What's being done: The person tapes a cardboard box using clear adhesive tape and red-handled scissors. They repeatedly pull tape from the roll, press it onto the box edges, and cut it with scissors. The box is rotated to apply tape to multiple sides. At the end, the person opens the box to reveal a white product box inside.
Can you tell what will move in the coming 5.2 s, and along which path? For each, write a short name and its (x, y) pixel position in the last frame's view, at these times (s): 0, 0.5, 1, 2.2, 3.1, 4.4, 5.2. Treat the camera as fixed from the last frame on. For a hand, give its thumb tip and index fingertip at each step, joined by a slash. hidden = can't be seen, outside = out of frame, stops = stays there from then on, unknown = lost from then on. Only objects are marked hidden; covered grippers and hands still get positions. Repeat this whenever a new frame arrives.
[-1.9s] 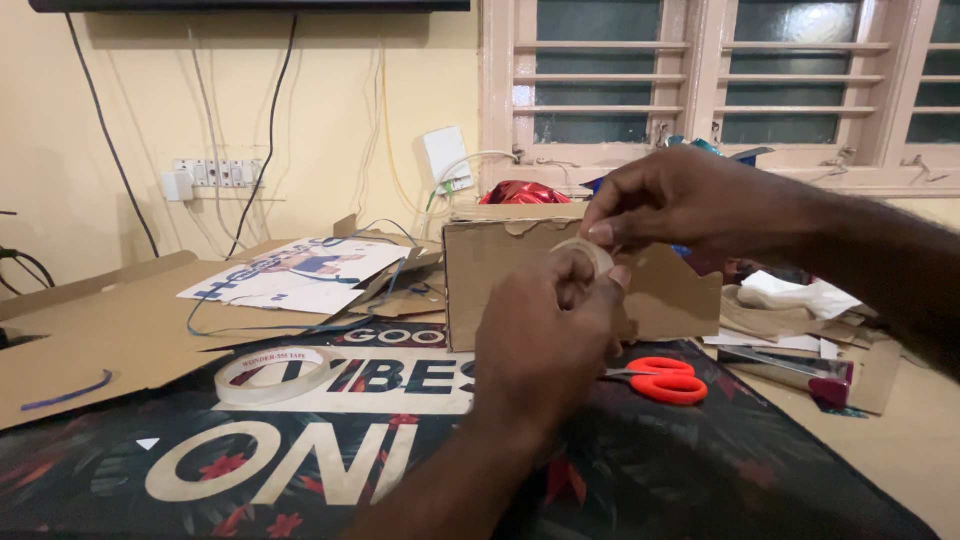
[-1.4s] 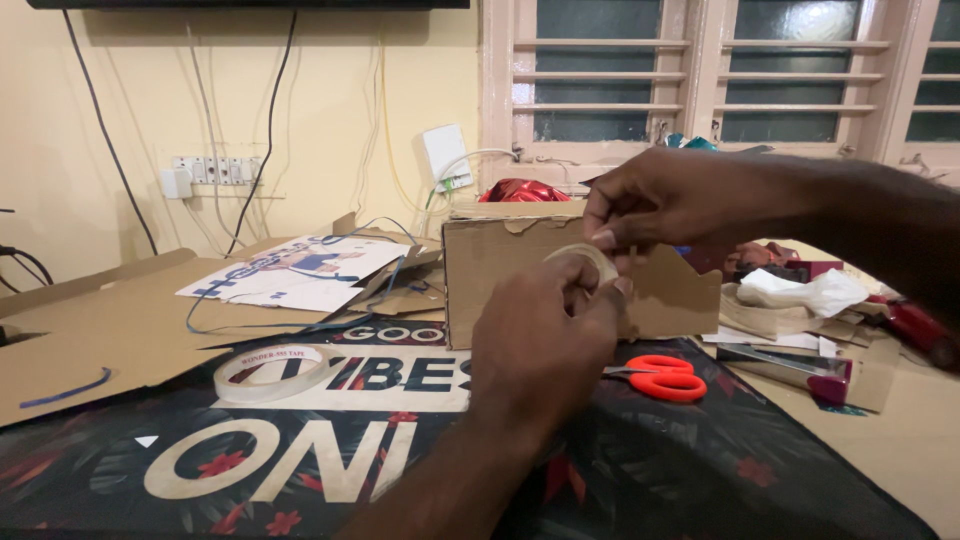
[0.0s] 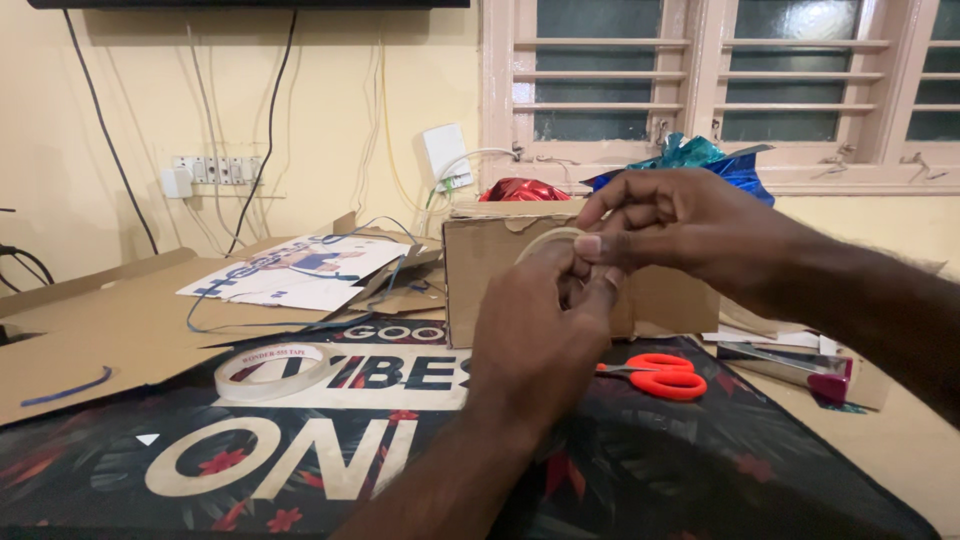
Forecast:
clear tape roll: (555, 264) (555, 259) (556, 257) (553, 264) (548, 282) (557, 303) (545, 314)
left hand: (607, 270)/(596, 276) (604, 264)/(598, 275) (601, 260)/(598, 260) (544, 208)/(523, 205) (549, 225)/(546, 232) (551, 235)/(551, 255) (531, 236)/(536, 277)
right hand: (594, 251)/(587, 240) (592, 242)/(587, 231) (584, 236)/(584, 228) (612, 271)/(591, 270) (604, 283)/(584, 291) (610, 291)/(594, 302) (610, 297)/(595, 285)

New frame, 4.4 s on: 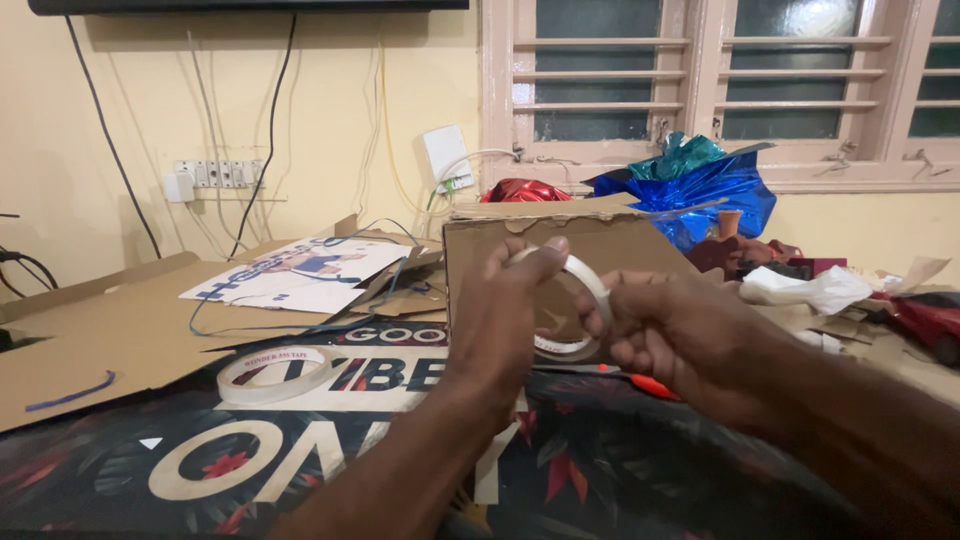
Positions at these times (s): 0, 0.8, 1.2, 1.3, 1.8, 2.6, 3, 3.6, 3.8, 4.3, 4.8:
clear tape roll: (558, 303) (547, 314) (552, 333) (555, 336) (561, 325) (630, 256) (610, 286) hidden hidden hidden (604, 348)
left hand: (552, 235)/(552, 255) (532, 236)/(537, 277) (538, 252)/(538, 299) (537, 253)/(539, 301) (540, 253)/(553, 295) (653, 265)/(636, 290) (633, 236)/(650, 278) (631, 255)/(650, 290) (628, 264)/(654, 296) (621, 260)/(639, 288) (623, 280)/(645, 319)
right hand: (611, 291)/(595, 302) (611, 297)/(596, 285) (603, 308)/(603, 297) (604, 303)/(612, 299) (608, 267)/(609, 283) (633, 179)/(637, 200) (589, 172)/(595, 176) (592, 209)/(591, 212) (597, 195)/(595, 184) (598, 225)/(586, 183) (595, 231)/(581, 193)

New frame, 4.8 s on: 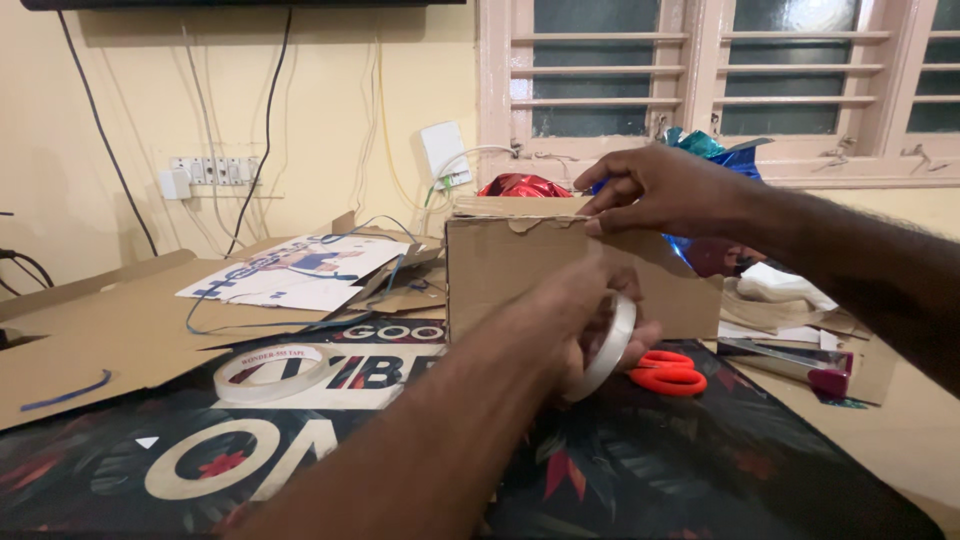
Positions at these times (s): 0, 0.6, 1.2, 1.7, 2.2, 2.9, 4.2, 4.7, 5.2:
clear tape roll: (603, 345) (591, 331) (588, 329) (583, 330) (586, 330) (597, 322) (555, 339) (561, 336) (566, 326)
red-handled scissors: (651, 370) (651, 370) (719, 365) (729, 276) (749, 265) (716, 258) (661, 378) stops
cardboard box: (567, 273) (567, 273) (567, 273) (567, 273) (567, 273) (567, 273) (567, 273) (526, 278) (502, 286)
left hand: (622, 276)/(644, 316) (596, 323)/(573, 306) (590, 267)/(601, 282) (585, 270)/(596, 285) (586, 268)/(599, 285) (592, 265)/(608, 285) (564, 268)/(574, 285) (569, 254)/(583, 273) (571, 231)/(590, 272)
right hand: (594, 228)/(580, 190) (648, 362)/(638, 342) (762, 367)/(711, 352) (742, 266)/(731, 269) (747, 243)/(749, 261) (759, 274)/(703, 255) (668, 218)/(692, 196) (630, 245)/(659, 203) (620, 212)/(623, 217)

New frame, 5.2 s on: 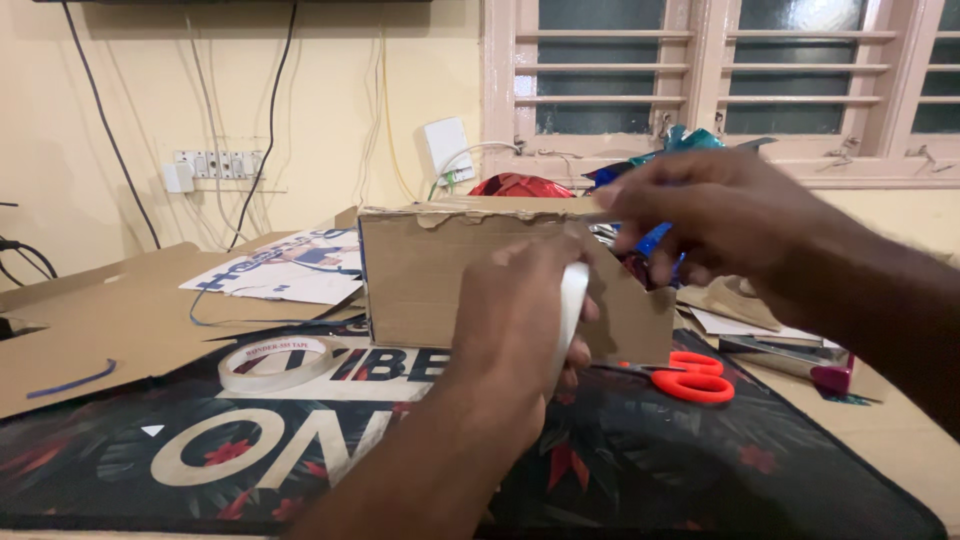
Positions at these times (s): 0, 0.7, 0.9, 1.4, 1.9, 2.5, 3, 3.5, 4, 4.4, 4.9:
clear tape roll: (567, 322) (572, 236) (564, 290) (553, 315) (548, 334) (556, 357) (532, 351) (545, 348) (546, 357) stops
red-handled scissors: (663, 374) (663, 374) (663, 374) (663, 374) (663, 374) (663, 374) (663, 374) (667, 378) (811, 433) (751, 296) (677, 298)
left hand: (573, 228)/(592, 269) (588, 215)/(610, 271) (577, 248)/(596, 283) (568, 247)/(584, 285) (563, 259)/(586, 290) (514, 268)/(586, 300) (544, 271)/(564, 297) (554, 268)/(569, 299) (548, 280)/(561, 303) stops
right hand: (622, 210)/(625, 215) (579, 137)/(597, 160) (565, 153)/(580, 171) (570, 209)/(573, 212) (568, 162)/(563, 173) (569, 192)/(573, 193) (712, 197)/(719, 200) (698, 380)/(699, 366) (864, 441)/(768, 407) (765, 315)/(723, 311) (688, 323)/(652, 306)

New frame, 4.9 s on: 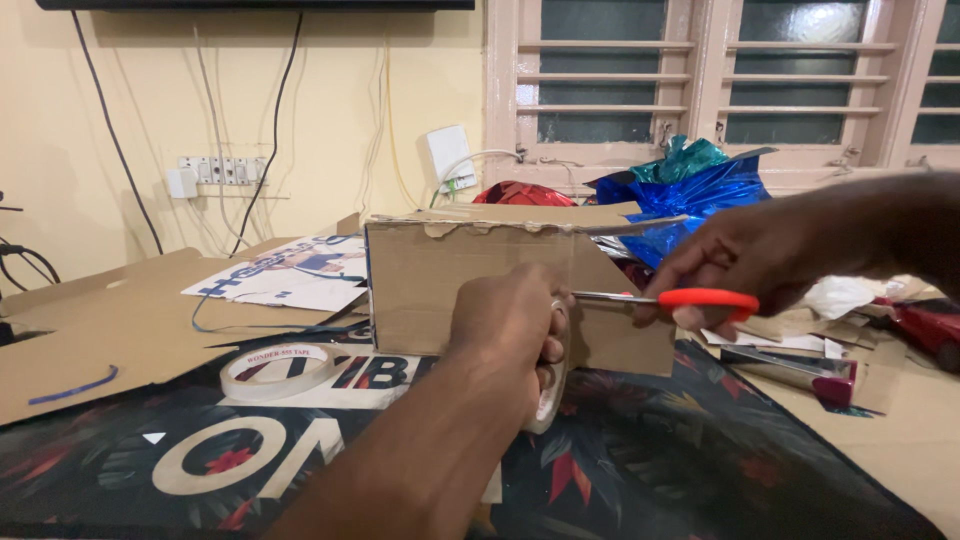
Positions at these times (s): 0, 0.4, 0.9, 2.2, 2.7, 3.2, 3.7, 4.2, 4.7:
clear tape roll: (549, 364) (523, 368) (535, 366) (523, 381) (524, 379) (389, 333) (325, 367) (261, 400) (261, 400)
red-handled scissors: (679, 303) (651, 416) (651, 416) (651, 416) (651, 416) (651, 416) (748, 408) (750, 400) (750, 400)
cardboard box: (510, 293) (510, 293) (510, 293) (510, 293) (510, 293) (510, 293) (510, 293) (450, 248) (444, 262)
left hand: (556, 286)/(563, 301) (524, 284)/(523, 303) (539, 284)/(540, 298) (522, 291)/(524, 294) (509, 310)/(477, 278) (385, 357)/(373, 368) (397, 313)/(376, 311) (586, 299)/(526, 256) (481, 284)/(456, 259)
right hand: (689, 327)/(654, 310) (646, 314)/(629, 320) (554, 257)/(575, 236) (559, 353)/(559, 343) (565, 355)/(564, 340) (592, 333)/(605, 308) (706, 363)/(713, 346) (561, 266)/(572, 265) (494, 284)/(485, 283)

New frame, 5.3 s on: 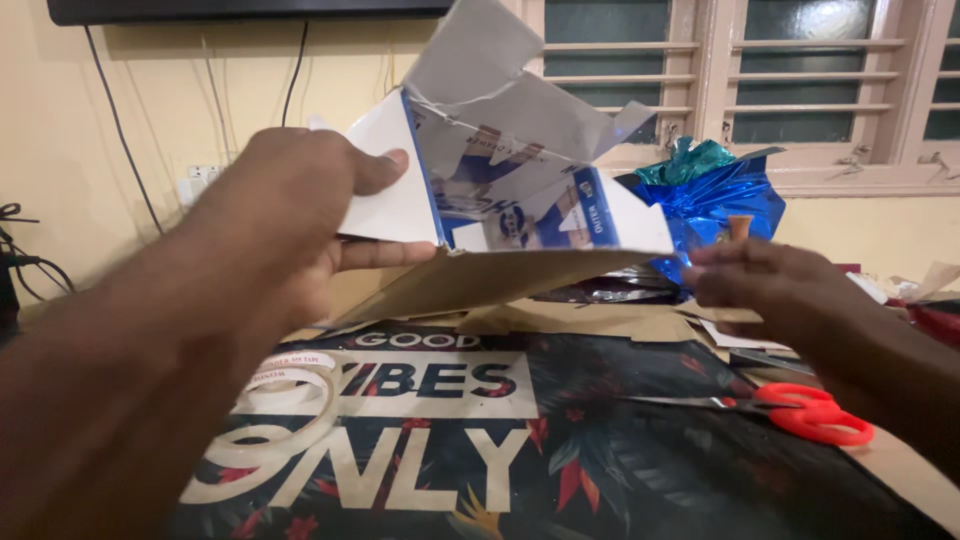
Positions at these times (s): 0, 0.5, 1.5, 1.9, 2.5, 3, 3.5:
cardboard box: (502, 202) (515, 187) (555, 302) (550, 283) (541, 233) (547, 262) (545, 242)
left hand: (387, 155)/(385, 176) (342, 99)/(346, 128) (418, 300)/(366, 185) (447, 184)/(412, 214) (434, 150)/(401, 114) (463, 212)/(425, 180) (447, 194)/(422, 190)
right hand: (692, 276)/(693, 268) (742, 245)/(716, 255) (758, 318)/(772, 320) (756, 329)/(773, 332) (780, 256)/(805, 238) (783, 278)/(809, 265) (769, 233)/(772, 225)

